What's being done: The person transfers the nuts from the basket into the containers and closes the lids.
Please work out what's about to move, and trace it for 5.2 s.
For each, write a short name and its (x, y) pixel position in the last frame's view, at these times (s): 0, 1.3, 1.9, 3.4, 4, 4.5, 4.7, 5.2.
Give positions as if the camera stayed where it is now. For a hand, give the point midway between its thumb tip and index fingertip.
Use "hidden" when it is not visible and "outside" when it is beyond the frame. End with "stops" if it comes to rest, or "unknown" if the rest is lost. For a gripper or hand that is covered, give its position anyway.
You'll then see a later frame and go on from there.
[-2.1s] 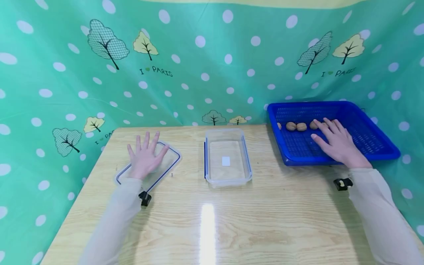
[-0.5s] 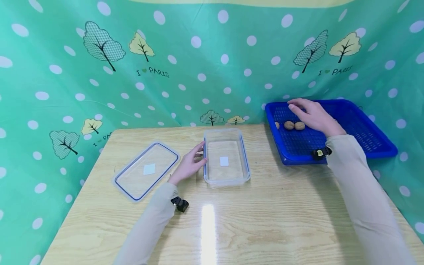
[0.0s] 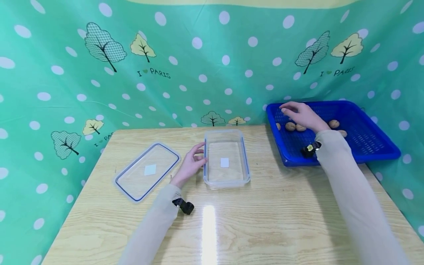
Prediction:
brown walnut: (278, 127) hidden hidden (279, 116) (265, 120) (251, 124) (246, 125) (229, 129)
right hand: (281, 108) (275, 125) (276, 125) (278, 113) (263, 119) (250, 123) (244, 124) (227, 128)

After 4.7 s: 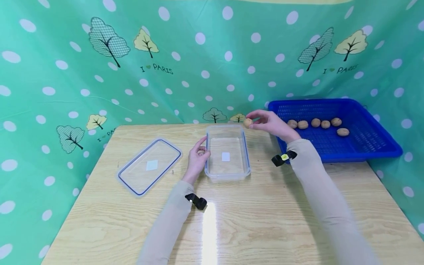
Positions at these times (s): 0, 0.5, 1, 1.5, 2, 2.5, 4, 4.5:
brown walnut: (248, 122) (231, 126) (218, 127) (213, 131) (216, 134) (216, 140) stops
right hand: (246, 121) (229, 125) (216, 126) (211, 130) (213, 133) (213, 133) (225, 128) (239, 127)

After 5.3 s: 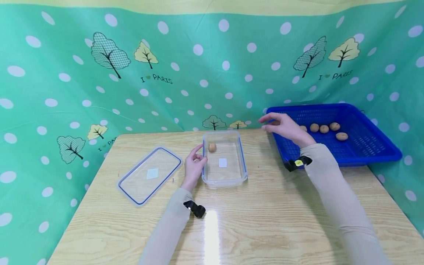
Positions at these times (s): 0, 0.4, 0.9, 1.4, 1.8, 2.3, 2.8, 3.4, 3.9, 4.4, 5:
brown walnut: (290, 129) (290, 129) (290, 129) (290, 129) (290, 129) (290, 129) (289, 130) (284, 132) (283, 127) (284, 124) (282, 123)
right hand: (260, 124) (271, 117) (281, 113) (285, 117) (288, 119) (291, 123) (288, 126) (282, 131) (283, 126) (283, 122) (281, 122)

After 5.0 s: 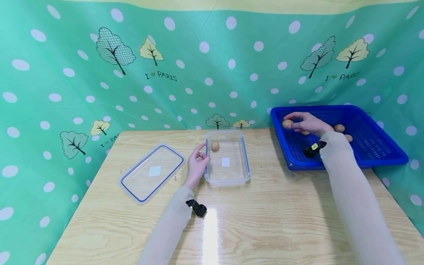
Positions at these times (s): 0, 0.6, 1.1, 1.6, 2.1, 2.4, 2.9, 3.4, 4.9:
brown walnut: (288, 124) (287, 123) (285, 124) (275, 125) (257, 133) (247, 138) (234, 148) (216, 171) (216, 171)
right hand: (286, 122) (287, 121) (283, 122) (273, 123) (255, 131) (244, 137) (230, 147) (226, 154) (249, 152)

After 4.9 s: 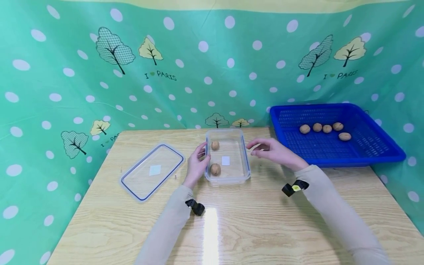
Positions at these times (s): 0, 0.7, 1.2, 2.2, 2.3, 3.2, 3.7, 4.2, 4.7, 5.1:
brown walnut: (305, 129) (305, 129) (305, 129) (305, 129) (305, 129) (305, 129) (305, 129) (304, 129) (297, 132) (292, 134)
right hand: (248, 150) (274, 137) (292, 125) (297, 117) (298, 116) (301, 114) (303, 118) (304, 124) (297, 131) (294, 134)

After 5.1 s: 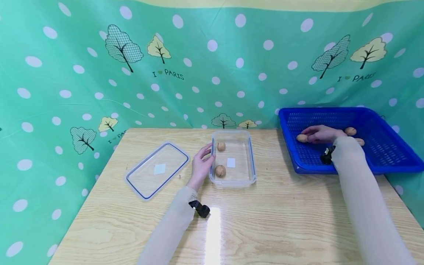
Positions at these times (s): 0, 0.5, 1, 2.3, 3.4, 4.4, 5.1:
brown walnut: (302, 138) (302, 135) (301, 127) (290, 125) (262, 141) (238, 162) (232, 169)
right hand: (304, 137) (302, 134) (302, 126) (289, 123) (262, 140) (237, 161) (245, 156)

